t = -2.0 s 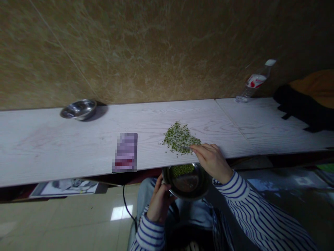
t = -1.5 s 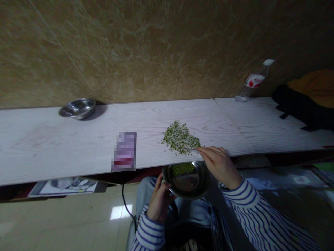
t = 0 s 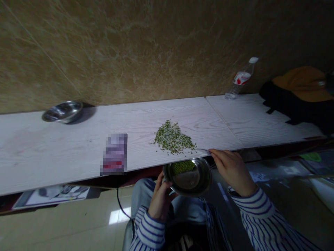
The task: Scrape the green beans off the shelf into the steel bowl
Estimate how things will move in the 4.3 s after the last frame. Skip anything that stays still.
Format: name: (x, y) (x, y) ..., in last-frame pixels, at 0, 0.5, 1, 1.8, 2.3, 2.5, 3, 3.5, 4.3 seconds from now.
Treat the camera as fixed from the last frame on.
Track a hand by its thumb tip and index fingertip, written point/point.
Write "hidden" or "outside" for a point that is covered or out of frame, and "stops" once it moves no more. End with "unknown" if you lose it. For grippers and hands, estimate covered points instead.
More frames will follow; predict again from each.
small metal scraper knife: (204, 151) (204, 143) (204, 146) (199, 152) (195, 151) (191, 151) (187, 154) stops
right hand: (214, 156)/(208, 151) (214, 146)/(209, 143) (214, 149)/(208, 146) (210, 157)/(204, 153) (204, 156)/(197, 152) (200, 156)/(194, 151) (197, 157)/(190, 153) stops

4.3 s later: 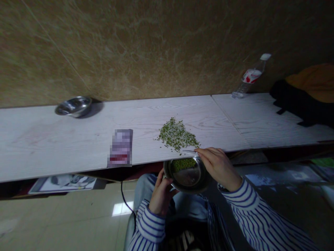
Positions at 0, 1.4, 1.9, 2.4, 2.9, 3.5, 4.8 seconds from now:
steel bowl with green beans: (186, 174) (184, 174) (180, 174) (179, 174) (180, 174) (180, 174) (173, 174)
small metal scraper knife: (190, 152) (183, 152) (182, 148) (184, 150) (183, 150) (185, 149) (171, 157)
left hand: (171, 178)/(169, 167) (169, 178)/(167, 166) (165, 178)/(163, 166) (164, 178)/(162, 167) (165, 178)/(163, 167) (165, 178)/(162, 167) (159, 178)/(157, 167)
right hand: (200, 155)/(194, 151) (191, 155)/(185, 152) (189, 152)/(184, 148) (192, 154)/(187, 150) (192, 154)/(186, 149) (193, 152)/(187, 147) (181, 159)/(175, 156)

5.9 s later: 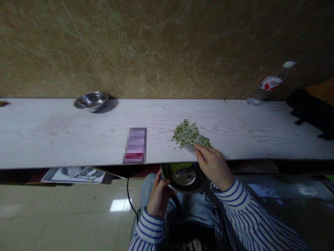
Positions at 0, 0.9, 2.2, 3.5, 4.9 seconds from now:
steel bowl with green beans: (183, 177) (181, 177) (181, 177) (174, 177) (186, 177)
small metal scraper knife: (190, 148) (183, 149) (184, 156) (174, 160) (192, 149)
left hand: (169, 179)/(166, 167) (166, 178)/(163, 167) (167, 179)/(164, 168) (160, 179)/(157, 167) (170, 178)/(166, 166)
right hand: (198, 152)/(193, 147) (190, 152)/(185, 147) (193, 161)/(186, 156) (186, 165)/(178, 162) (202, 150)/(195, 147)

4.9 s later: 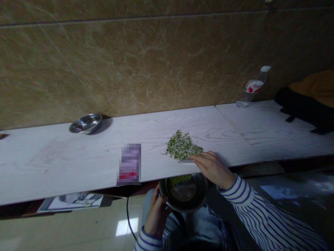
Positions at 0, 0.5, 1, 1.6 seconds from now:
steel bowl with green beans: (183, 192) (189, 191) (194, 188) (197, 189)
small metal scraper knife: (185, 161) (182, 147) (190, 144) (194, 151)
left hand: (166, 195)/(163, 181) (171, 193)/(167, 180) (178, 190)/(174, 179) (182, 191)/(177, 178)
right hand: (194, 161)/(187, 158) (189, 146)/(184, 145) (199, 146)/(192, 145) (206, 156)/(196, 152)

